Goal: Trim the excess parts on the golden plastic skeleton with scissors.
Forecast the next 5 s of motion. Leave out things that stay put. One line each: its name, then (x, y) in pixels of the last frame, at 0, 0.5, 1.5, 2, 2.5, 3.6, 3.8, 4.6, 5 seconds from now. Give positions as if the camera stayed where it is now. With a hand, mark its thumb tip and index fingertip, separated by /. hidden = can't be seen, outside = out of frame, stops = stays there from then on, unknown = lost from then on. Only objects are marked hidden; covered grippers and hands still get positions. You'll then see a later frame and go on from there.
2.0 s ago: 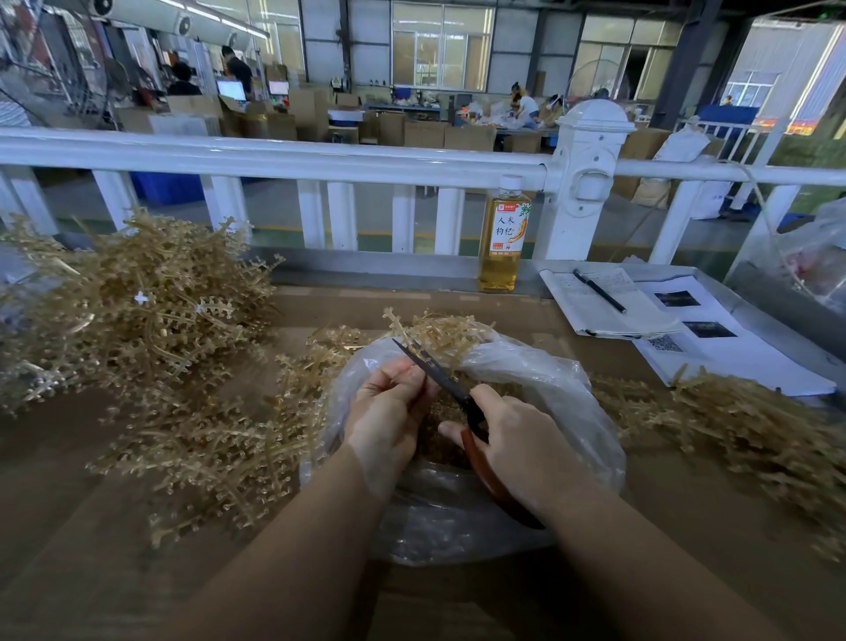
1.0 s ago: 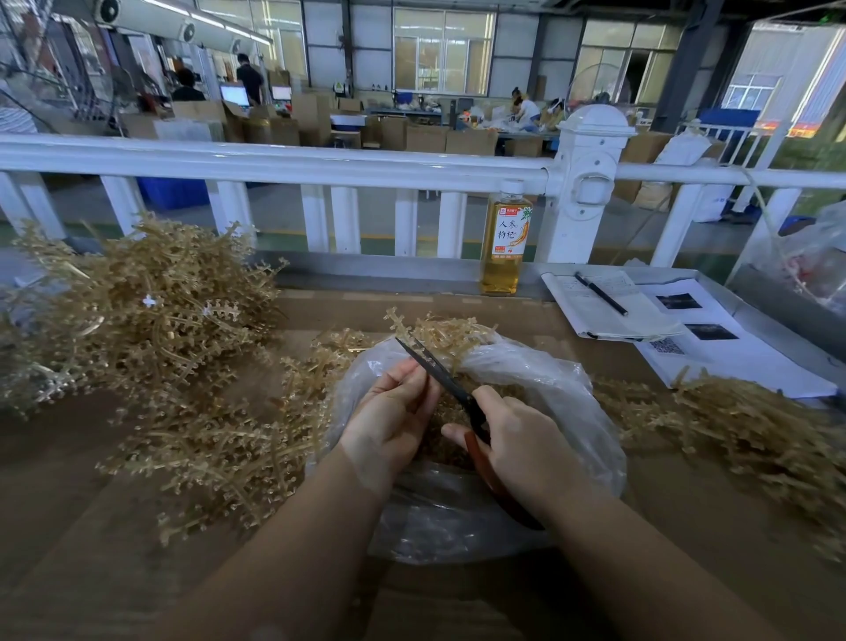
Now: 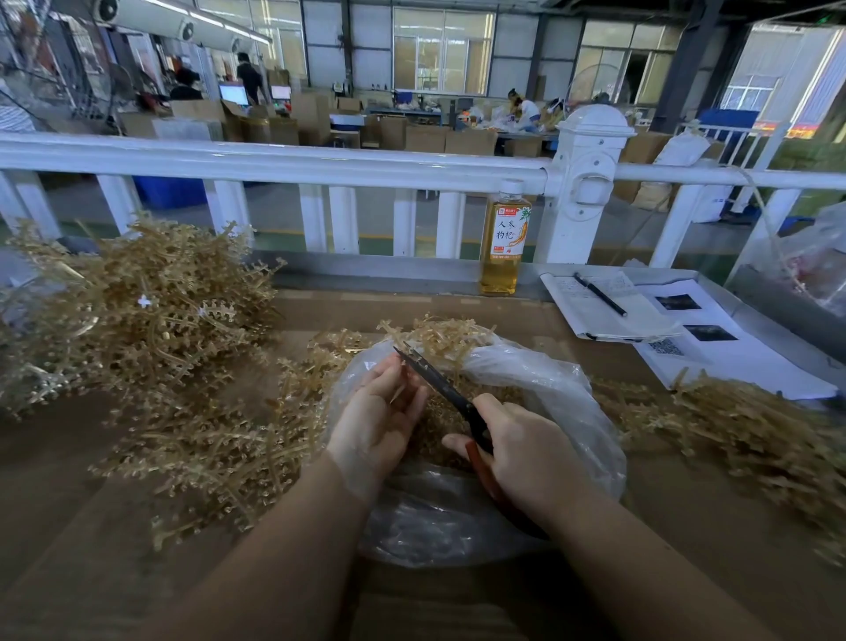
scissors with reddish-brown handles: (475, 422) (476, 423) (475, 422) (478, 422) (477, 425) (474, 421) (472, 417) (476, 417) (500, 370)
left hand: (406, 362)/(408, 354) (412, 368)/(415, 354) (417, 370)/(412, 364) (417, 379)/(422, 363) (403, 367)/(413, 367) (416, 370)/(418, 376) (423, 374)/(427, 380) (425, 373)/(427, 384) (399, 341)/(408, 344)
right hand: (444, 431)/(471, 420) (447, 433)/(470, 417) (445, 426)/(472, 418) (448, 426)/(474, 414) (448, 432)/(471, 415) (439, 427)/(466, 411) (437, 422)/(462, 408) (442, 419)/(470, 412) (474, 372)/(480, 368)

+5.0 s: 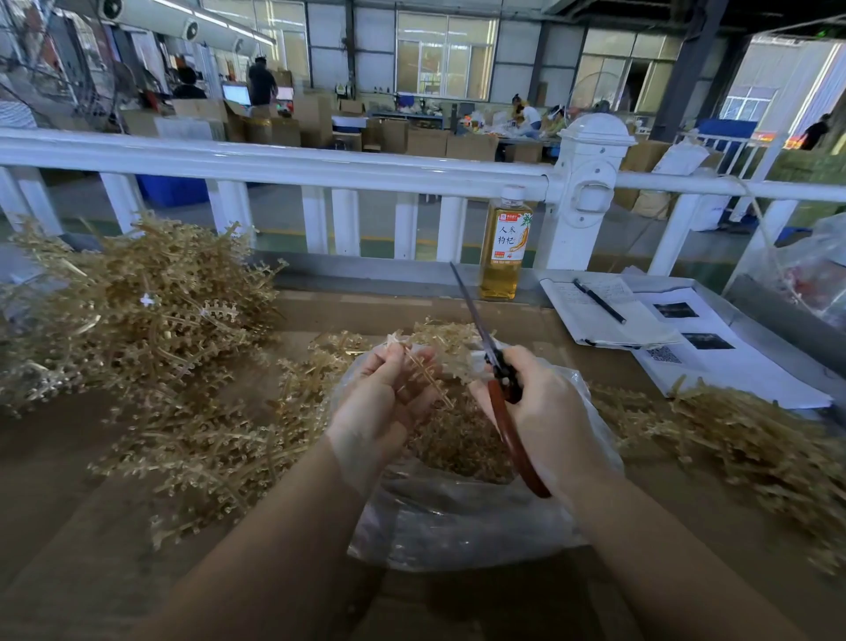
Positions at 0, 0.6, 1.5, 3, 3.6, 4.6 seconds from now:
scissors with reddish-brown handles: (501, 375) (492, 336) (547, 328) (490, 385) (487, 417) (487, 420)
golden plastic branch skeleton: (434, 361) (463, 349) (460, 341) (425, 376) (409, 384) (412, 385)
left hand: (401, 344)/(410, 347) (424, 319)/(472, 339) (430, 353)/(439, 353) (437, 389)/(430, 381) (420, 374)/(402, 363) (422, 382)/(404, 370)
right hand: (475, 376)/(481, 373) (470, 351)/(471, 327) (499, 337)/(515, 309) (450, 388)/(468, 383) (450, 442)/(475, 418) (447, 439)/(474, 426)

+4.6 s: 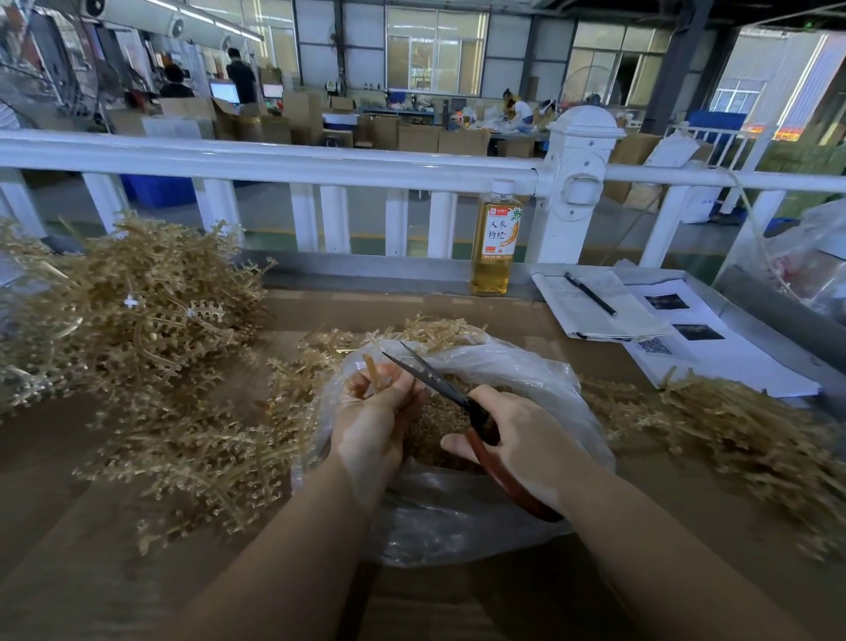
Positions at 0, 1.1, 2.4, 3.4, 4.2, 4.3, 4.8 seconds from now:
scissors with reddish-brown handles: (477, 415) (467, 414) (460, 409) (458, 411) (457, 406) (461, 402) (472, 398)
left hand: (413, 379)/(394, 367) (425, 389)/(420, 378) (417, 376)/(417, 373) (418, 374)/(419, 374) (422, 375)/(426, 377) (425, 368)/(434, 375) (421, 388)/(425, 372)
right hand: (438, 435)/(465, 421) (433, 426)/(462, 421) (424, 421)/(458, 415) (424, 415)/(453, 407) (420, 412)/(458, 408) (423, 405)/(457, 404) (439, 398)/(459, 393)

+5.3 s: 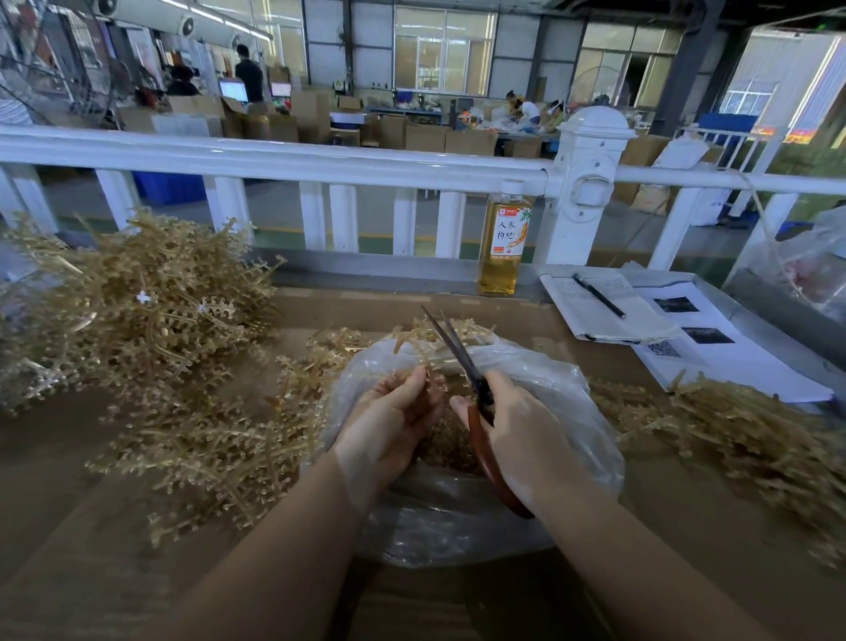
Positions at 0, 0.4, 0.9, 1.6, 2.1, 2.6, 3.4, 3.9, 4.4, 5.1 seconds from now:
scissors with reddish-brown handles: (482, 397) (475, 408) (475, 421) (478, 419) (478, 421) (474, 418) stops
golden plastic branch skeleton: (428, 370) (413, 374) stops
left hand: (430, 374)/(429, 376) (429, 378)/(422, 369) (419, 384)/(410, 366) (426, 388)/(420, 371) (422, 376)/(418, 370) (425, 380)/(427, 374) (426, 382)/(420, 370) (423, 377)/(420, 368) (418, 372)/(427, 361) (412, 375)/(419, 370)
right hand: (455, 391)/(472, 390) (446, 414)/(465, 398) (441, 435)/(465, 415) (443, 427)/(473, 426) (445, 430)/(473, 423) (442, 431)/(465, 412) (441, 430)/(472, 421) (443, 431)/(468, 414) (443, 429)/(470, 417) (438, 432)/(460, 412)

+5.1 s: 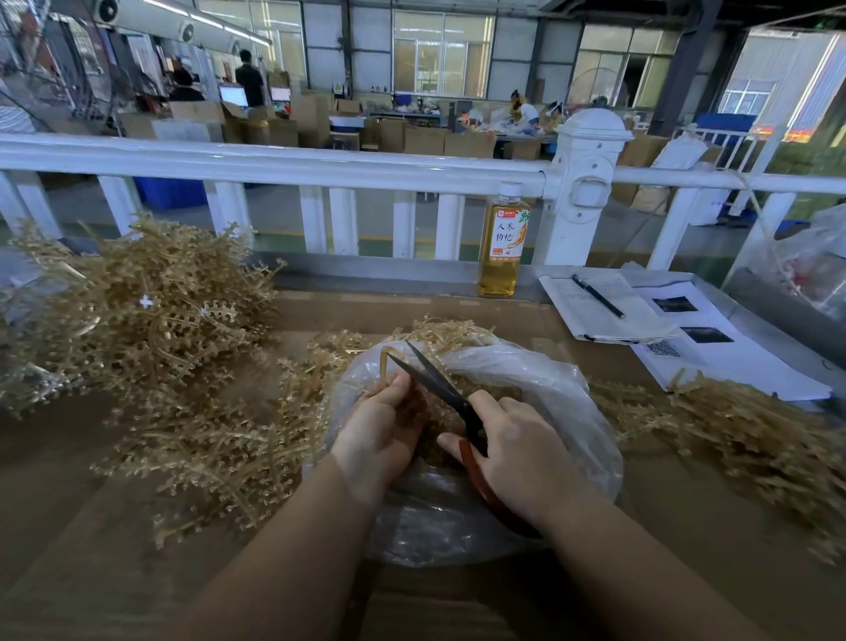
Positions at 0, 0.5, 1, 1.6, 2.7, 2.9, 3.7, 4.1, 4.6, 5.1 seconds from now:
golden plastic branch skeleton: (408, 379) (409, 378) (411, 378) (417, 378) (421, 376) (426, 372) (432, 369) (432, 368) (422, 366) (415, 363)
left hand: (412, 376)/(419, 371) (418, 372)/(431, 367) (419, 372)/(430, 371) (425, 375)/(428, 377) (423, 408)/(437, 373) (423, 385)/(432, 370) (422, 391)/(422, 378) (438, 400)/(433, 370) (429, 397)/(411, 376) (418, 388)/(396, 374)
right hand: (439, 433)/(460, 412) (429, 417)/(456, 407) (429, 414)/(462, 413) (436, 417)/(466, 418) (444, 408)/(468, 404) (448, 406)/(467, 394) (454, 412)/(470, 398) (453, 418)/(472, 405) (442, 431)/(461, 406) (440, 432)/(463, 414)

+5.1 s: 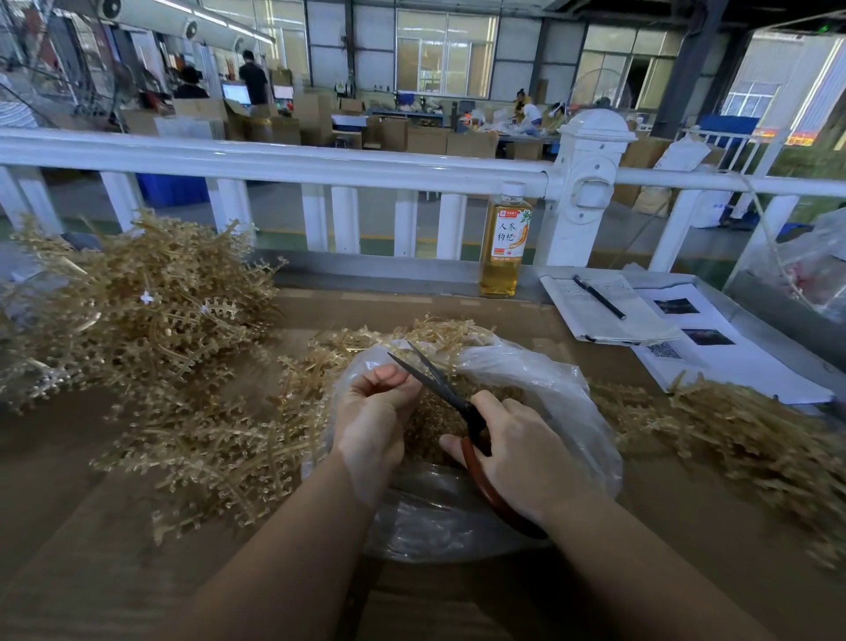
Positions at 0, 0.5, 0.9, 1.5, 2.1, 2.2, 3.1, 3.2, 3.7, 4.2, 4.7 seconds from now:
left hand: (418, 387)/(397, 373) (421, 390)/(406, 374) (414, 375)/(406, 367) (424, 386)/(419, 375) (432, 390)/(423, 381) (432, 390)/(424, 378) (422, 386)/(426, 378) (424, 386)/(430, 380) (423, 386)/(429, 378) (429, 383)/(428, 382) (430, 387)/(422, 383)

